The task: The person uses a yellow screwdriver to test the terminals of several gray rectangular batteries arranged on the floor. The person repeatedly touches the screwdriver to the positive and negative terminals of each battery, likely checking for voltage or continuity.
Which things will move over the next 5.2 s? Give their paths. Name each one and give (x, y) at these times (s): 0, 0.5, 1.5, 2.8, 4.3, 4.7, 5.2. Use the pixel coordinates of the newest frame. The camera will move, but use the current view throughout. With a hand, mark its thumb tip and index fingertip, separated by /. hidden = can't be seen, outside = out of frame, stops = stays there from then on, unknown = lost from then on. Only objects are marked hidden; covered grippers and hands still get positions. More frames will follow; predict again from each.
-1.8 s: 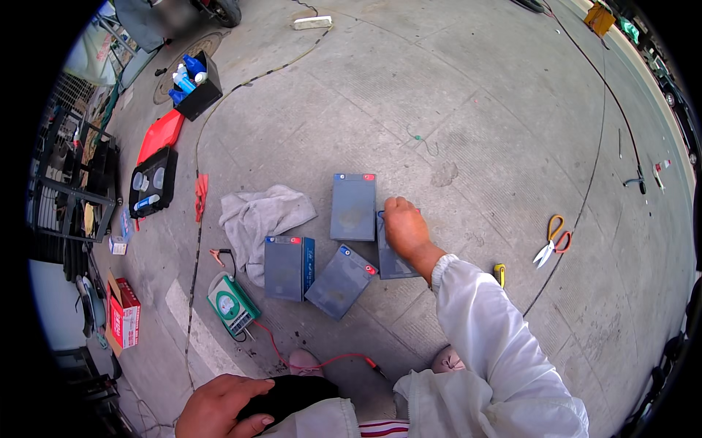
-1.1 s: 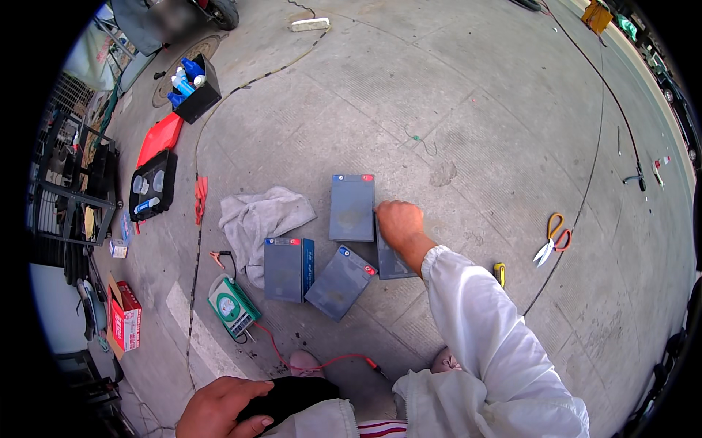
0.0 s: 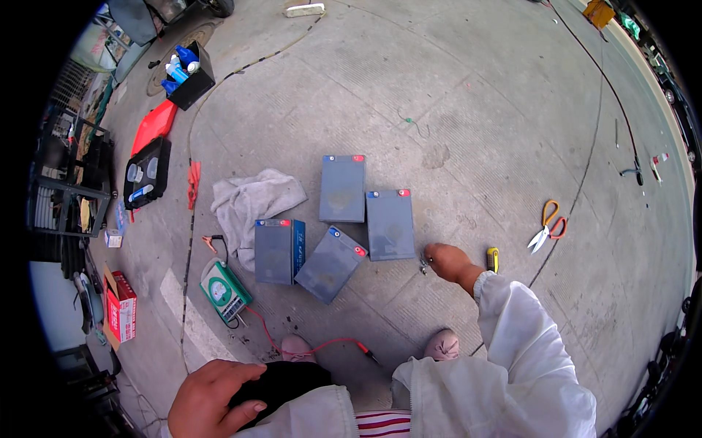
small metal screw: (429, 260) (439, 233) hidden hidden (365, 251) stops
small metal screw: hidden hidden hidden hidden hidden (437, 218) (357, 221)
right hand: (432, 261)/(430, 256) (442, 239)/(439, 234) (368, 253)/(365, 250) (366, 251)/(365, 246) (415, 255)/(419, 250) (437, 221)/(438, 215) (362, 221)/(357, 213)

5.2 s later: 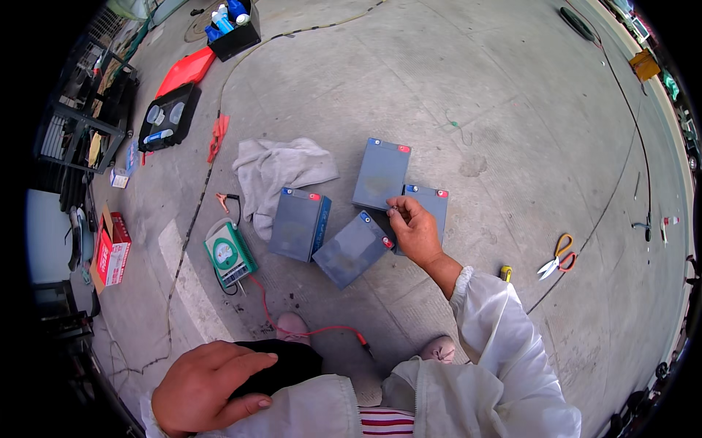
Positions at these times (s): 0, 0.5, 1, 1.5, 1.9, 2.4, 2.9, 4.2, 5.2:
small metal screw: (388, 211) (367, 218) stops
small metal screw: hidden hidden hidden hidden hidden hidden hidden (455, 179) (394, 147)
right hand: (394, 212)/(390, 204) (372, 222)/(371, 215) (372, 224)/(367, 218) (376, 226)/(370, 220) (368, 225)/(372, 217) (369, 222)/(373, 220) (450, 196)/(454, 203) (456, 181)/(458, 177) (410, 151)/(411, 151)

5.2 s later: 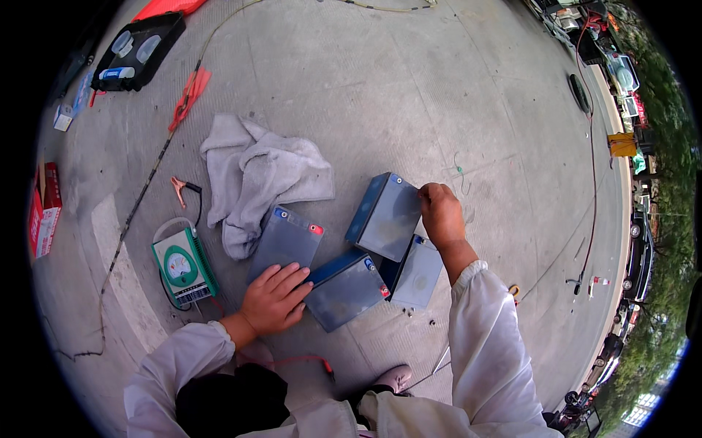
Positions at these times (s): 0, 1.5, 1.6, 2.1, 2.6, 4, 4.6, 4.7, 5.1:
small metal screw: hidden (410, 306) (412, 306) (413, 257) (413, 181) hidden hidden (400, 178) (400, 178)
left hand: (299, 304)/(308, 286) (291, 306)/(309, 285) (290, 307)/(307, 285) (304, 290)/(313, 271) (313, 278)/(310, 272) stops
right hand: (424, 194)/(424, 193) (421, 304)/(426, 304) (414, 307)/(419, 305) (453, 277)/(458, 279) (415, 183)/(419, 179) (401, 173)/(412, 178) (405, 207)/(399, 181) (409, 205)/(403, 185) (441, 295)/(445, 293)

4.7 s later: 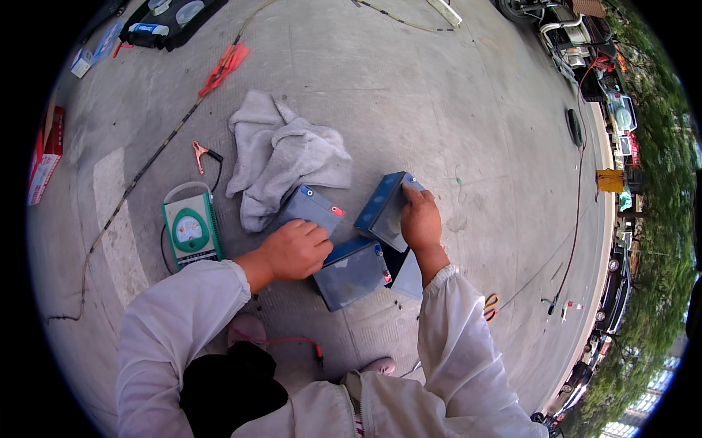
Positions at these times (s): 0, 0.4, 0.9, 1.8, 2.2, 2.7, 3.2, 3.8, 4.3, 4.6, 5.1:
small metal screw: hidden hidden hidden (369, 212) (332, 206) stops
small metal screw: hidden hidden hidden hidden hidden hidden hidden hidden (358, 208) (351, 203) (310, 190)
right hand: (413, 203)/(410, 185) (428, 292)/(431, 291) (394, 302)/(398, 298) (376, 210)/(374, 203) (336, 209)/(338, 204) (338, 210)/(337, 205) (335, 210)/(341, 208) (328, 204)/(341, 210) (366, 204)/(355, 197) (354, 204)/(346, 193) (318, 193)/(317, 187)

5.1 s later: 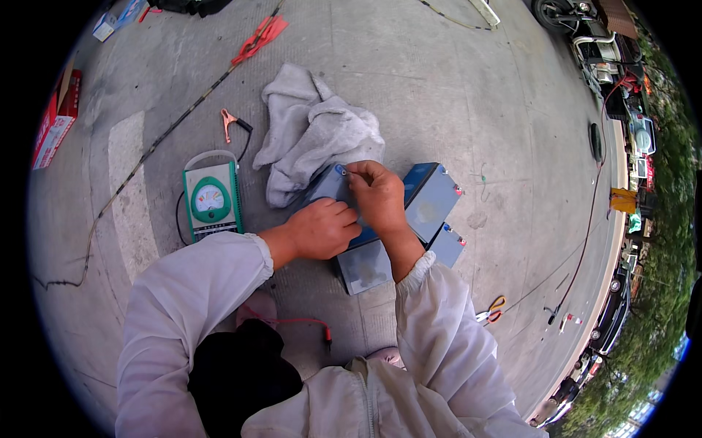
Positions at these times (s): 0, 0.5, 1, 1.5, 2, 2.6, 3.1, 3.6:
right hand: (352, 175)/(351, 168) (347, 176)/(345, 165) (353, 165)/(352, 155) (351, 175)/(350, 168) (349, 177)/(345, 170) (344, 178)/(351, 174) (343, 170)/(356, 170) (503, 291)/(504, 278)

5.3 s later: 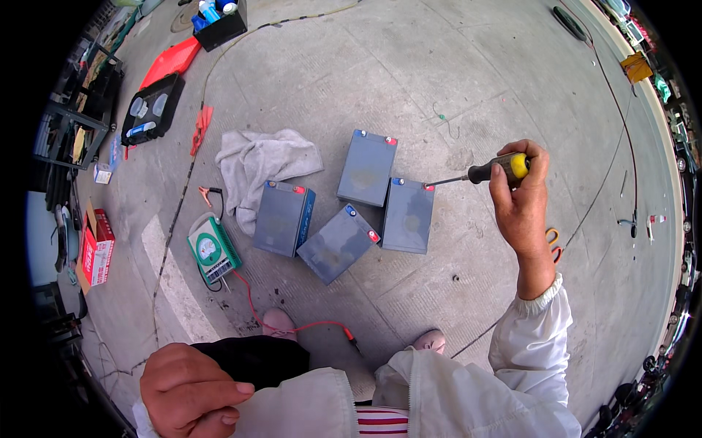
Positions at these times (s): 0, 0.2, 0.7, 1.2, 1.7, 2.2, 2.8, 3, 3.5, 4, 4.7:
yellow and black screwdriver: (483, 173) (480, 172) (479, 176) (479, 173) (468, 172) (467, 168) (469, 172) (469, 168) (467, 171) (468, 173) (457, 172)
left hand: (231, 403)/(239, 391) (232, 403)/(241, 389) (242, 402)/(253, 384) (249, 405)/(256, 388) (251, 407)/(253, 389) (257, 401)/(258, 380) (259, 408)/(261, 385) stops
right hand: (493, 165)/(515, 145) (494, 165)/(514, 144) (488, 180)/(493, 149) (471, 155)/(485, 142) (474, 152)/(487, 132) (479, 150)/(493, 134) (474, 148)/(489, 134) (471, 148)/(489, 132) (472, 148)/(488, 138) (475, 153)/(491, 141) (474, 159)/(482, 135)

